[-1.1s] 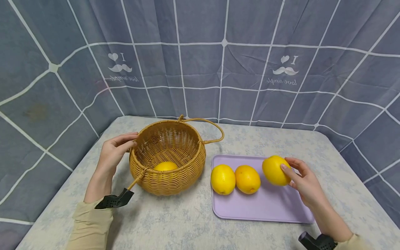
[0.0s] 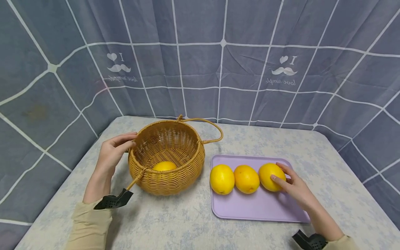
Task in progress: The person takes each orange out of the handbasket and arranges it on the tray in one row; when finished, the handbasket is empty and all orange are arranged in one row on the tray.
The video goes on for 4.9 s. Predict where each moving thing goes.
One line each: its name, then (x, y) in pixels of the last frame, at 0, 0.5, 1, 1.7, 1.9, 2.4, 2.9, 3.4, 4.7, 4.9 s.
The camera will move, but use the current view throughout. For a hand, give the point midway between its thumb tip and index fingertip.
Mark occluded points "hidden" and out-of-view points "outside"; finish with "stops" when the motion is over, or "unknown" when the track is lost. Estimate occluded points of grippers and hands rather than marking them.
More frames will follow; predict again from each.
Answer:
right hand: (273, 171) (273, 177) (271, 178) (271, 178) (271, 178) (273, 172) (253, 140) (197, 118) (148, 149) (150, 154)

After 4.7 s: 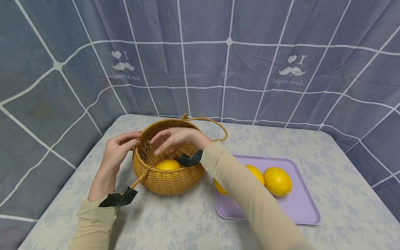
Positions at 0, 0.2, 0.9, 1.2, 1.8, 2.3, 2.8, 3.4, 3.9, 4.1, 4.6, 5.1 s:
yellow orange: (168, 167) (168, 167) (166, 166) (167, 165) (165, 162) (167, 159) (166, 159) (171, 137) (214, 120) (239, 124) (292, 142) (309, 168)
right hand: (151, 148) (153, 154) (159, 166) (158, 166) (158, 158) (162, 156) (161, 157) (168, 133) (217, 116) (242, 120) (297, 138) (314, 164)

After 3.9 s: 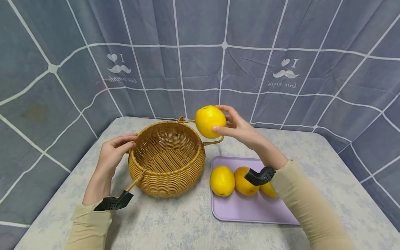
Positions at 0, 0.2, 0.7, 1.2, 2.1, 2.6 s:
yellow orange: (211, 122) (235, 125) (287, 142) (304, 169) (297, 184) (297, 184)
right hand: (213, 118) (238, 121) (291, 138) (308, 164) (297, 178) (296, 178)

